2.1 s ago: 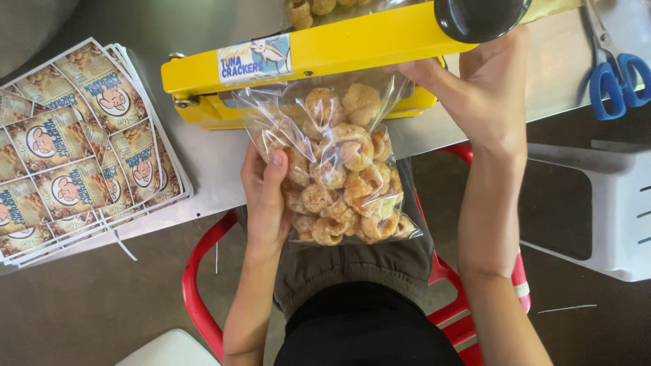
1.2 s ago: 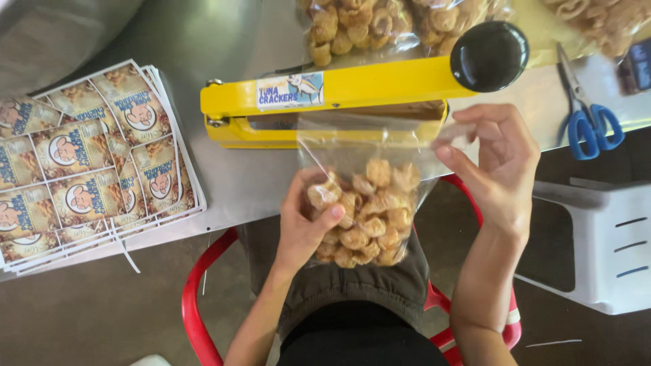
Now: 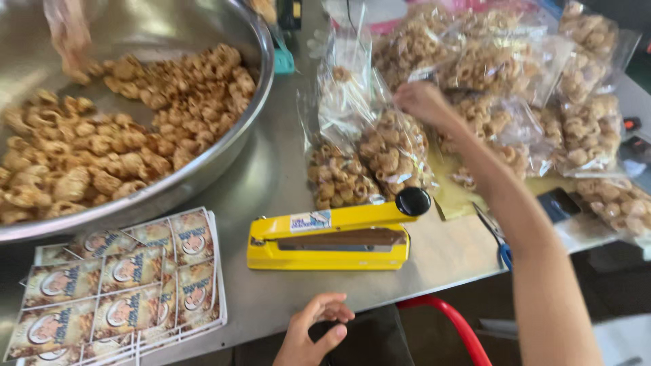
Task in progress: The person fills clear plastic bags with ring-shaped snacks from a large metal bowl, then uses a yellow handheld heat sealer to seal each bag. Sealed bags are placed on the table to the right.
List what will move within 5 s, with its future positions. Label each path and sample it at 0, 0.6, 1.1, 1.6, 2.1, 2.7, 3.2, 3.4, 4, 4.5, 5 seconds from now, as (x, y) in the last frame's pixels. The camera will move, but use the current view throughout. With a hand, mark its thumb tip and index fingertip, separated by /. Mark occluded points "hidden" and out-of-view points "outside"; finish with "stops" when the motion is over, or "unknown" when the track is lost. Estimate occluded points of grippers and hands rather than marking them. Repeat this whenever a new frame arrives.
clear bag of ring snacks: (395, 144) (413, 80) (344, 172) (315, 241) (317, 255) (333, 267) (345, 269) (356, 275) (352, 314) (351, 312) (337, 317)
left hand: (340, 328)/(340, 299) (349, 245)/(318, 189) (292, 193)/(295, 189) (267, 223)/(282, 217) (269, 227)/(246, 219) (281, 257)/(282, 242) (300, 254)/(291, 227) (313, 262)/(312, 249) (311, 279)/(314, 278) (325, 281)/(330, 269) (313, 267)/(315, 275)
right hand: (392, 100)/(390, 99) (470, 28)/(475, 34) (387, 184)/(389, 149) (349, 216)/(350, 217) (389, 220)/(403, 207) (392, 257)/(395, 239) (407, 251)/(420, 245) (419, 256)/(440, 259) (401, 287)/(399, 276) (403, 264)/(393, 275) (394, 262)/(383, 266)

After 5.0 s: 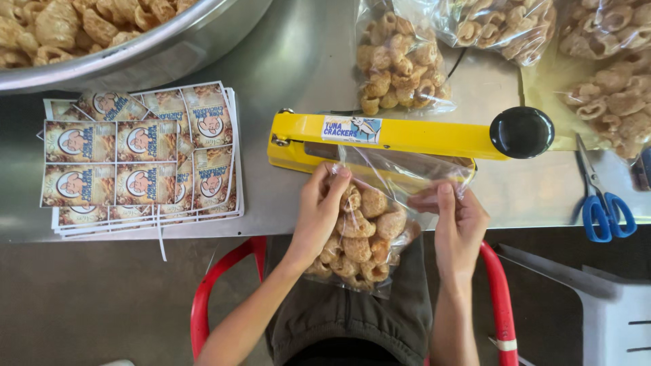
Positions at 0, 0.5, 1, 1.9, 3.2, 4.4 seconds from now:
yellow heat sealer: (381, 145) (381, 145) (391, 143) (375, 138) (382, 146) (370, 126)
clear bag of ring snacks: (361, 226) (344, 227) (350, 226) (349, 222) (351, 225) (349, 264)
left hand: (346, 173)/(346, 182) (331, 157)/(334, 166) (329, 162)/(332, 168) (309, 187)/(323, 191) (319, 195)/(316, 183) (313, 254)/(302, 228)
right hand: (447, 187)/(430, 188) (553, 79)/(522, 74) (401, 119)/(407, 120) (394, 149)/(403, 141) (403, 142)/(401, 129) (416, 158)/(407, 133)

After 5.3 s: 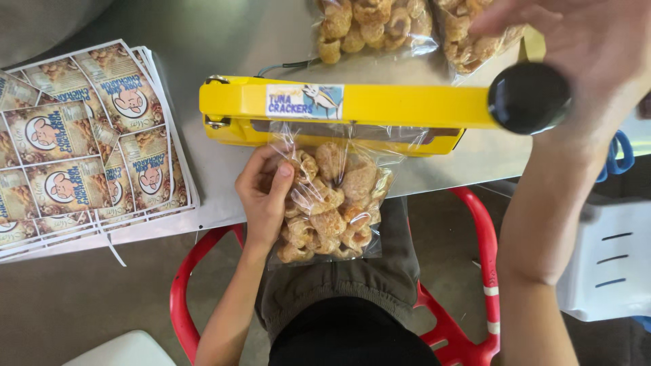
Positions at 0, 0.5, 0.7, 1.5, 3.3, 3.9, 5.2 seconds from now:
clear bag of ring snacks: (470, 36) (470, 36) (470, 36) (470, 36) (470, 36) (470, 36) (368, 156)
left hand: (290, 165)/(289, 149) (300, 164)/(298, 147) (300, 166)/(300, 148) (302, 177)/(305, 157) (358, 187)/(368, 187) (360, 210)/(366, 184) (342, 136)/(319, 103)
right hand: (550, 21)/(498, 16) (410, 125)/(415, 92) (410, 127)/(411, 95) (433, 153)/(435, 140) outside outside (558, 150)/outside

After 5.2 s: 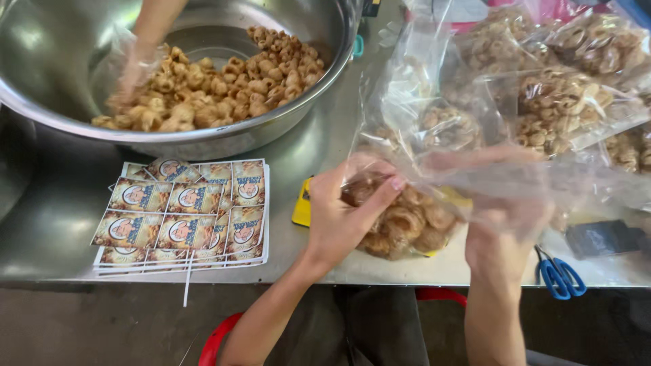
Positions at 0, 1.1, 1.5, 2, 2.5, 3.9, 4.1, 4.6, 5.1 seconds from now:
yellow heat sealer: (307, 205) (307, 205) (307, 205) (307, 205) (307, 205) (397, 201) (392, 203) (378, 204) (372, 203)
clear bag of ring snacks: (405, 208) (369, 229) (392, 243) (393, 253) (386, 275) (352, 273) (353, 274) (360, 282) (367, 282)
left hand: (401, 181)/(393, 172) (341, 203)/(346, 180) (344, 230)/(340, 193) (350, 230)/(350, 228) (340, 235)/(335, 226) (329, 222)/(331, 225) (330, 223)/(329, 227) (330, 230)/(331, 235) (333, 234)/(335, 239)
right hand: (470, 182)/(489, 164) (440, 232)/(447, 213) (452, 236)/(459, 230) (466, 252)/(492, 252) (446, 270)/(440, 270) (400, 182)/(406, 190) (401, 194)/(407, 206) (401, 207)/(398, 212) (407, 209)/(403, 209)

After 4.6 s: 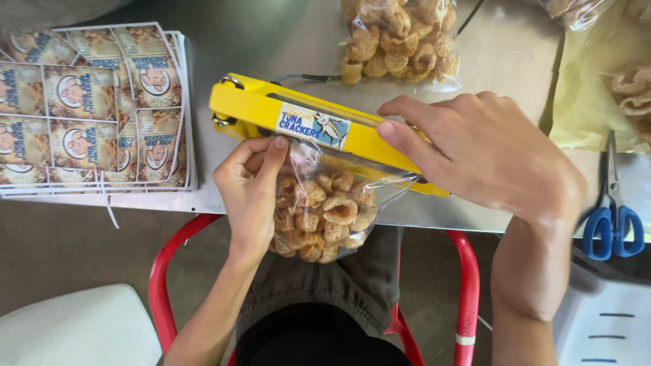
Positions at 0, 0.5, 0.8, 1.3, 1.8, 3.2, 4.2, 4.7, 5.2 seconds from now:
yellow heat sealer: (334, 132) (324, 132) (327, 134) (329, 133) (326, 133) (323, 129) (334, 136) (331, 137) (342, 143)
clear bag of ring snacks: (325, 205) (330, 209) (331, 214) (331, 223) (328, 222) (331, 212) (333, 218) (338, 209) (352, 204)
left hand: (281, 141)/(287, 145) (283, 151)/(290, 154) (278, 161)/(280, 163) (275, 180)/(278, 183) (276, 179)/(280, 183) (289, 162)/(293, 167) (285, 168)/(287, 171) (293, 152)/(297, 158) (292, 156)/(298, 159)
right hand: (388, 124)/(391, 118) (399, 127)/(401, 114) (399, 142)/(399, 128) (399, 155)/(402, 129) (397, 154)/(402, 134) (410, 111)/(400, 82) (406, 146)/(406, 116) (411, 120)/(403, 88) unknown

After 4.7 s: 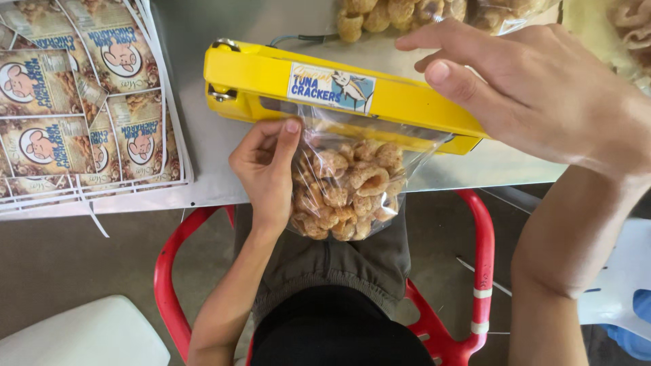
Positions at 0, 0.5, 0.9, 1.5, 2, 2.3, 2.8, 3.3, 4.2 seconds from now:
yellow heat sealer: (346, 97) (367, 98) stops
clear bag of ring snacks: (348, 181) (365, 173) (361, 169) (358, 168) (356, 177) (382, 201) (522, 220) outside hidden
left hand: (293, 125)/(297, 131) (295, 128)/(300, 132) (292, 124)/(297, 131) (296, 121)/(302, 126) (305, 131)/(311, 133) (325, 182)/(326, 181) (317, 188)/(323, 165) (315, 169)/(321, 156) (373, 166)/(366, 116)

